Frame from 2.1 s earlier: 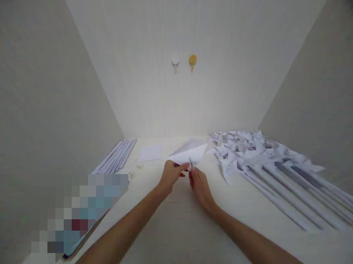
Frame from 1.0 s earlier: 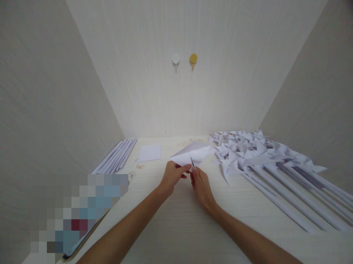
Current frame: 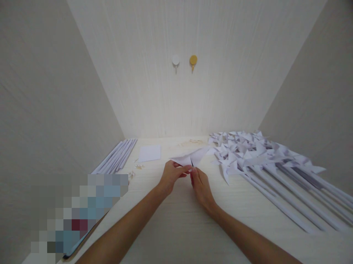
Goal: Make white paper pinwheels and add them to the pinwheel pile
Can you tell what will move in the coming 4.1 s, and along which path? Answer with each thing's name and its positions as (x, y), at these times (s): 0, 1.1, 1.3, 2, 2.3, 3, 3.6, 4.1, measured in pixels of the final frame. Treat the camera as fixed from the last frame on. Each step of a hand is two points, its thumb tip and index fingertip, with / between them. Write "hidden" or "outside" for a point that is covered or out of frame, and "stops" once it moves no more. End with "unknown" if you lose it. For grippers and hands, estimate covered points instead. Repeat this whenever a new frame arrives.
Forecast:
creased white paper square: (191, 158) (171, 143) (173, 145) (174, 143) (176, 144) stops
left hand: (192, 166)/(189, 165) (177, 152)/(175, 157) (180, 155)/(178, 154) (179, 154)/(179, 155) (181, 155)/(181, 157) stops

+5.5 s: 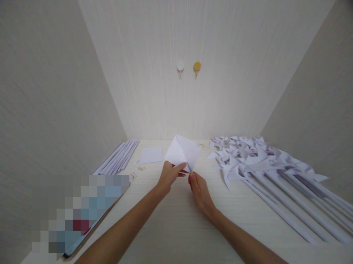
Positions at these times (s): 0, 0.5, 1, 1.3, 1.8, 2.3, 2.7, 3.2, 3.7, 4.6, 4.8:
creased white paper square: (183, 153) (183, 153) (184, 154) (186, 156) (187, 156) (174, 152) (176, 156) (181, 159) (179, 159) stops
small metal scissors: (190, 169) (190, 169) (190, 168) (192, 168) (192, 169) (190, 169) (200, 169) (197, 170) stops
left hand: (188, 164)/(187, 164) (189, 165)/(187, 164) (190, 166)/(189, 165) (191, 168)/(190, 164) (192, 169)/(190, 166) (182, 160)/(180, 159) (182, 165)/(180, 166) (187, 170)/(186, 171) (187, 170)/(185, 170) stops
right hand: (192, 172)/(190, 184) (191, 172)/(190, 185) (192, 171)/(190, 183) (193, 170)/(190, 183) (193, 170)/(190, 183) (191, 171)/(190, 184) (188, 170)/(190, 173) (189, 171)/(191, 178) stops

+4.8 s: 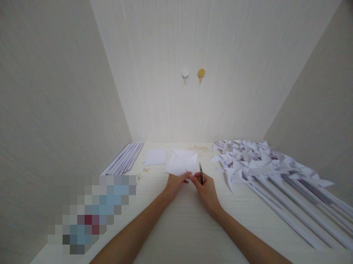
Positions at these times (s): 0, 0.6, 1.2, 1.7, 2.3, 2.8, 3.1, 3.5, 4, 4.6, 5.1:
creased white paper square: (183, 162) (183, 163) (183, 163) (172, 159) (172, 159) (171, 159) (172, 160) (172, 160) (172, 160) (174, 159) (182, 162)
small metal scissors: (201, 173) (203, 172) (203, 173) (193, 170) (189, 174) (189, 174) (189, 175) (190, 175) (190, 174) (200, 167) (201, 173)
left hand: (191, 172)/(190, 169) (191, 171)/(189, 172) (191, 172)/(190, 173) (182, 165)/(183, 167) (182, 165)/(185, 170) (182, 164)/(184, 168) (184, 165)/(185, 169) (184, 165)/(185, 170) (183, 165)/(185, 169) (185, 165)/(184, 166) (190, 170)/(188, 171)
right hand: (190, 175)/(193, 180) (193, 173)/(193, 179) (192, 173)/(194, 180) (192, 174)/(190, 181) (190, 175)/(191, 187) (190, 175)/(191, 187) (191, 175)/(190, 187) (191, 175)/(190, 187) (191, 175)/(190, 186) (195, 171)/(199, 181) (193, 173)/(195, 178)

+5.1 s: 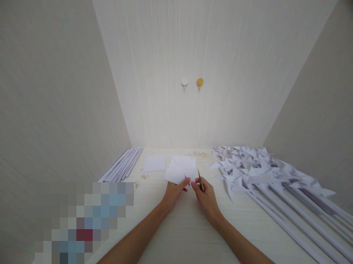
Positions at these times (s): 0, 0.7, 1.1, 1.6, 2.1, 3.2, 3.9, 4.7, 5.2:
creased white paper square: (181, 169) (187, 169) (188, 169) (189, 172) (179, 166) (183, 169) (184, 171) (182, 170) (178, 168)
small metal scissors: (200, 180) (211, 176) (206, 178) (212, 176) (198, 183) (200, 181) (199, 182) (199, 181) (199, 176)
right hand: (192, 181)/(194, 186) (201, 174)/(201, 180) (196, 178)/(197, 183) (201, 175)/(206, 184) (188, 186)/(189, 188) (189, 181)/(195, 190) (189, 180)/(195, 191) (189, 183)/(194, 190) (195, 177)/(192, 184)

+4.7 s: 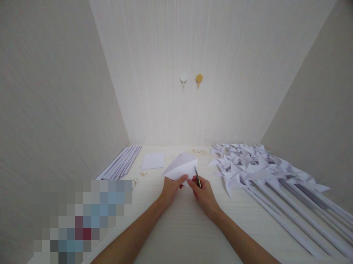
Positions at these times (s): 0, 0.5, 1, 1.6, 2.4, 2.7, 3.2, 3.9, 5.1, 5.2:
creased white paper square: (181, 167) (177, 165) (168, 163) (169, 164) (171, 164) (167, 164) (181, 166) (179, 169) (182, 164) (183, 166)
small metal scissors: (197, 177) (198, 173) (186, 178) (186, 180) (186, 178) (185, 178) (197, 180) (203, 178) (202, 178) (198, 185)
left hand: (188, 175)/(184, 177) (185, 172)/(184, 176) (179, 167)/(179, 168) (181, 169)/(181, 171) (181, 169)/(180, 168) (178, 167)/(177, 167) (188, 173)/(185, 176) (176, 168)/(178, 170) (186, 174)/(186, 172) (187, 176)/(186, 174)
right hand: (188, 179)/(193, 187) (193, 174)/(191, 181) (186, 180)/(186, 191) (186, 180)/(188, 193) (187, 180)/(189, 193) (185, 180)/(187, 191) (186, 181)/(188, 186) (193, 177)/(193, 182) (194, 175)/(194, 182) (188, 180)/(192, 188)

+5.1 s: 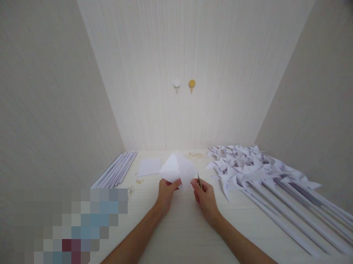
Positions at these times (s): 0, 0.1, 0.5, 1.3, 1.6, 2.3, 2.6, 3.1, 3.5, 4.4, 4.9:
creased white paper square: (179, 169) (180, 171) (178, 172) (168, 170) (172, 172) (175, 172) (176, 173) (175, 173) (165, 170) stops
small metal scissors: (199, 182) (195, 190) (196, 186) (194, 184) (195, 184) (195, 183) (195, 183) (195, 183) (192, 177) (183, 184) (183, 185)
left hand: (183, 180)/(183, 177) (184, 181)/(184, 179) (183, 180)/(181, 173) (179, 176)/(175, 174) (183, 179)/(178, 173) (185, 180)/(182, 176) (184, 179)/(181, 175) (184, 179)/(181, 176) (178, 175)/(174, 175) stops
right hand: (191, 180)/(192, 187) (185, 185)/(189, 193) (186, 185)/(190, 193) (185, 186)/(185, 191) (184, 188)/(185, 190) (184, 185)/(189, 191) (184, 185)/(189, 191) (185, 185)/(190, 191) (188, 183)/(187, 190) (185, 185)/(186, 199) (186, 185)/(186, 199)

